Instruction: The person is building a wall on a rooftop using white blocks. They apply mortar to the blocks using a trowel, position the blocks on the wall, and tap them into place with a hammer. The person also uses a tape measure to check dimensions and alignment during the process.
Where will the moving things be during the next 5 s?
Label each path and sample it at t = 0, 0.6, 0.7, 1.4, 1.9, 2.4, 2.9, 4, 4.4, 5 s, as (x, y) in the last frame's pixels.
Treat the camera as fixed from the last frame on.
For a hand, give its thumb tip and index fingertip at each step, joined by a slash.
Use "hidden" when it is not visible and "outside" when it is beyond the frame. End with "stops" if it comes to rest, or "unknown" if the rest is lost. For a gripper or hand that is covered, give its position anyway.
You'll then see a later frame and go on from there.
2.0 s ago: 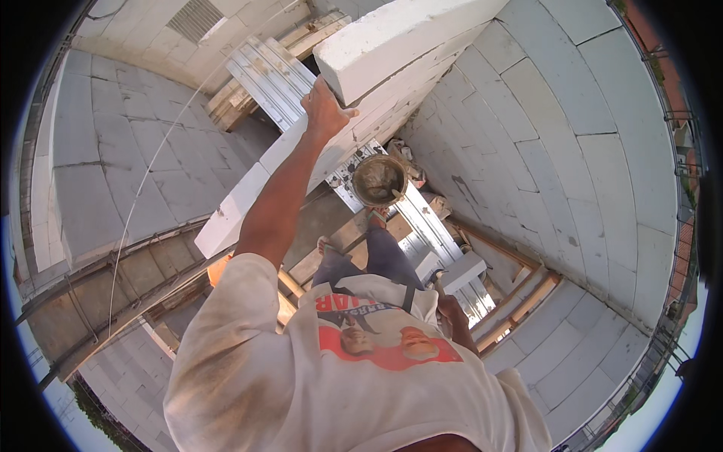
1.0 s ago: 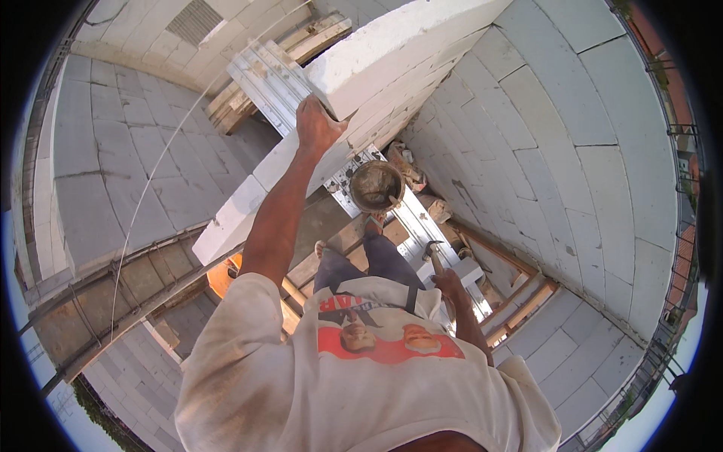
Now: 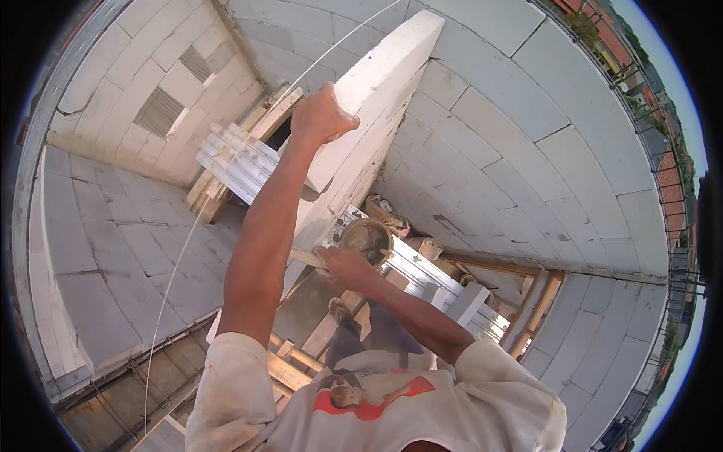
claw hammer with wooden handle: (312, 260) (312, 226) (307, 239) (321, 241) (340, 243) (462, 51) (425, 52) (425, 251) (412, 297) (372, 100)
left hand: (352, 122)/(326, 97) (347, 120)/(327, 98) (348, 120)/(328, 97) (351, 120)/(331, 97) (352, 121)/(331, 97) (352, 119)/(332, 98) (350, 118)/(332, 98) (322, 115)/(314, 114) (346, 225)/(340, 218) (319, 385)/(321, 387)
right hand: (321, 274)/(320, 249) (319, 252)/(321, 224) (318, 255)/(318, 226) (328, 252)/(330, 224) (343, 262)/(347, 241) (457, 64)/(471, 46) (438, 67)/(435, 39) (418, 265)/(421, 267) (415, 301)/(415, 312) (374, 101)/(381, 90)

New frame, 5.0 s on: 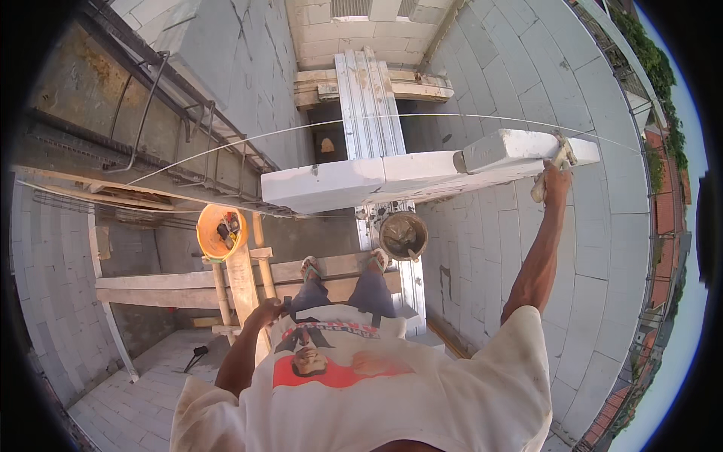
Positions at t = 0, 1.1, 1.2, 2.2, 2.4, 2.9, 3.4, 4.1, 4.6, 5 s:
claw hammer with wooden handle: (556, 164) hidden hidden hidden hidden (544, 155) stops
yellow tape measure: hidden hidden hidden (229, 229) (238, 244) (335, 259) (404, 251) (502, 242) (519, 224) (546, 233)
left hand: (291, 303)/(286, 307) (317, 305)/(304, 316) (315, 305)/(303, 315) (304, 307)/(295, 316) (309, 303)/(296, 313) (308, 275)/(301, 271) (392, 249)/(390, 250) (279, 190)/(284, 185) (278, 182)/(279, 182) (265, 175)/(269, 176)
right hand: (548, 164)/(552, 162) (300, 246)/(302, 239) (286, 242)/(289, 236) (230, 234)/(228, 221) (234, 241)/(234, 234) (336, 251)/(321, 245) (399, 268)/(396, 245) (506, 243)/(501, 223) (521, 225)/(516, 205) (545, 235)/(544, 216)

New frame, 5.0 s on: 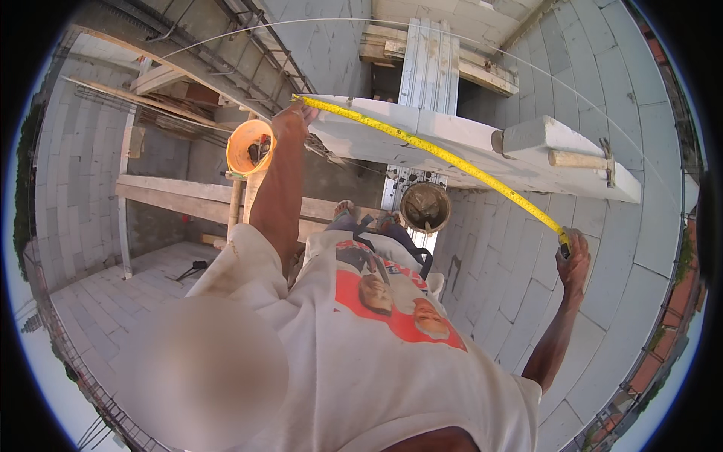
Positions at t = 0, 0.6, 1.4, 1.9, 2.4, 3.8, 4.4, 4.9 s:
yellow tape measure: (565, 245) (537, 257) (519, 234) (516, 229) (521, 230) (524, 231) (526, 233) (531, 232)
left hand: (301, 99)/(305, 102) (295, 98)/(303, 102) (303, 94)/(305, 99) (301, 93)/(305, 96) (307, 98)/(310, 100) (318, 103)/(320, 107) (307, 101)/(311, 103) (306, 101)/(308, 102)
right hand: (564, 251)/(569, 230) (527, 260)/(543, 245) (508, 236)/(526, 227) (505, 231)/(522, 223) (511, 232)/(526, 223) (520, 233)/(534, 222) stops

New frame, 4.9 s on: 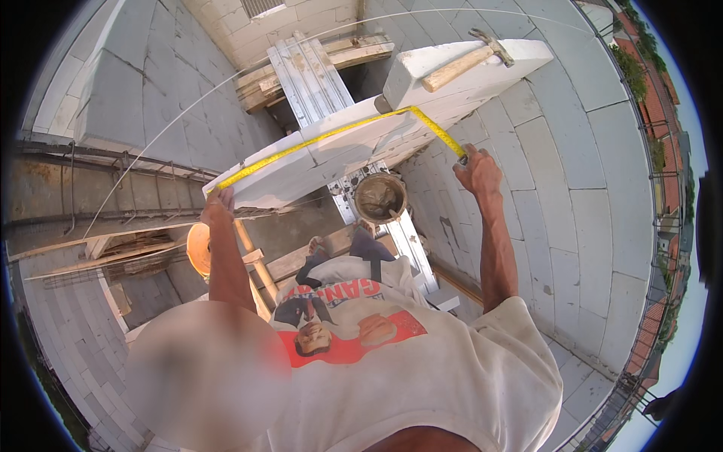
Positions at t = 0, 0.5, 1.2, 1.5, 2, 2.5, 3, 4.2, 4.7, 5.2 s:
claw hammer with wooden handle: (465, 63) (465, 63) (465, 63) (465, 63) (465, 63) (465, 63) (465, 63) (412, 65) (384, 72) (384, 72)
yellow tape measure: (464, 159) (481, 182) (315, 250) (254, 251) (218, 249) (211, 247) hidden hidden hidden hidden
left hand: (215, 186)/(218, 186) (216, 205)/(220, 203) (304, 264)/(305, 261) (313, 298)/(293, 303) (307, 297)/(297, 310) (303, 293)/(292, 306) (288, 278)/(281, 275) (371, 90)/(375, 64) (352, 212)/(361, 193) (325, 270)/(319, 257)
right hand: (459, 167)/(466, 146) (493, 191)/(486, 173) (343, 246)/(326, 232) (263, 250)/(262, 240) (220, 250)/(221, 233) (253, 262)/(250, 253) (401, 229)/(404, 220) (408, 281)/(409, 279) (387, 285)/(391, 282) (383, 218)/(391, 214)

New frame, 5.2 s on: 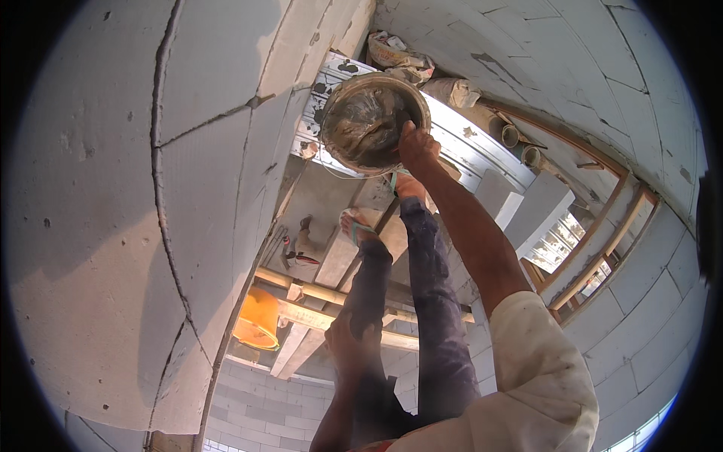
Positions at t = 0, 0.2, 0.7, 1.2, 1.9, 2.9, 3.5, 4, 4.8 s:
pointed mortar trowel: (400, 122) (385, 126) (388, 112) (350, 132) (363, 139) hidden hidden hidden hidden
left hand: (371, 328)/(351, 314) (371, 324)/(354, 315) (380, 322)/(364, 315) (379, 320)/(363, 314) (378, 313)/(360, 305) (365, 295)/(358, 290) (360, 310)/(360, 308) (358, 314)/(363, 317) (357, 315)/(362, 306)
right hand: (405, 147)/(412, 130) (396, 145)/(400, 138) (388, 139)/(393, 130) (369, 166)/(374, 157) (381, 184)/(386, 166) unknown

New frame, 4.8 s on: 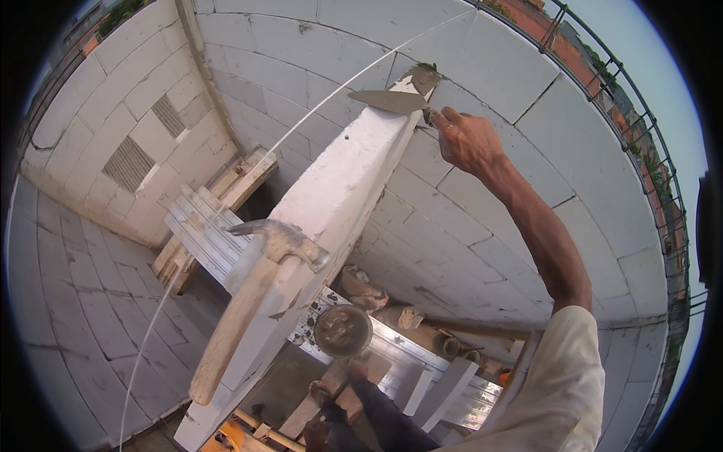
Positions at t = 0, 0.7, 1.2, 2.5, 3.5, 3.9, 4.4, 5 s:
pointed mortar trowel: (394, 103) (421, 104) (380, 305) (338, 333) (415, 90) (407, 213) (382, 345) (442, 381)
left hand: (322, 423)/(326, 420) (323, 420)/(321, 424) (349, 448)/(319, 434) (338, 435)/(318, 429) (339, 397)/(322, 393) (338, 400)/(322, 396) (329, 427)/(315, 421) (315, 428)/(306, 419)
right hand: (451, 132)/(442, 121) (460, 158)/(457, 142) (384, 333)/(391, 329) (348, 350)/(348, 345) (453, 131)/(454, 121) (419, 263)/(425, 251) (374, 365)/(375, 365) (411, 390)/(427, 390)

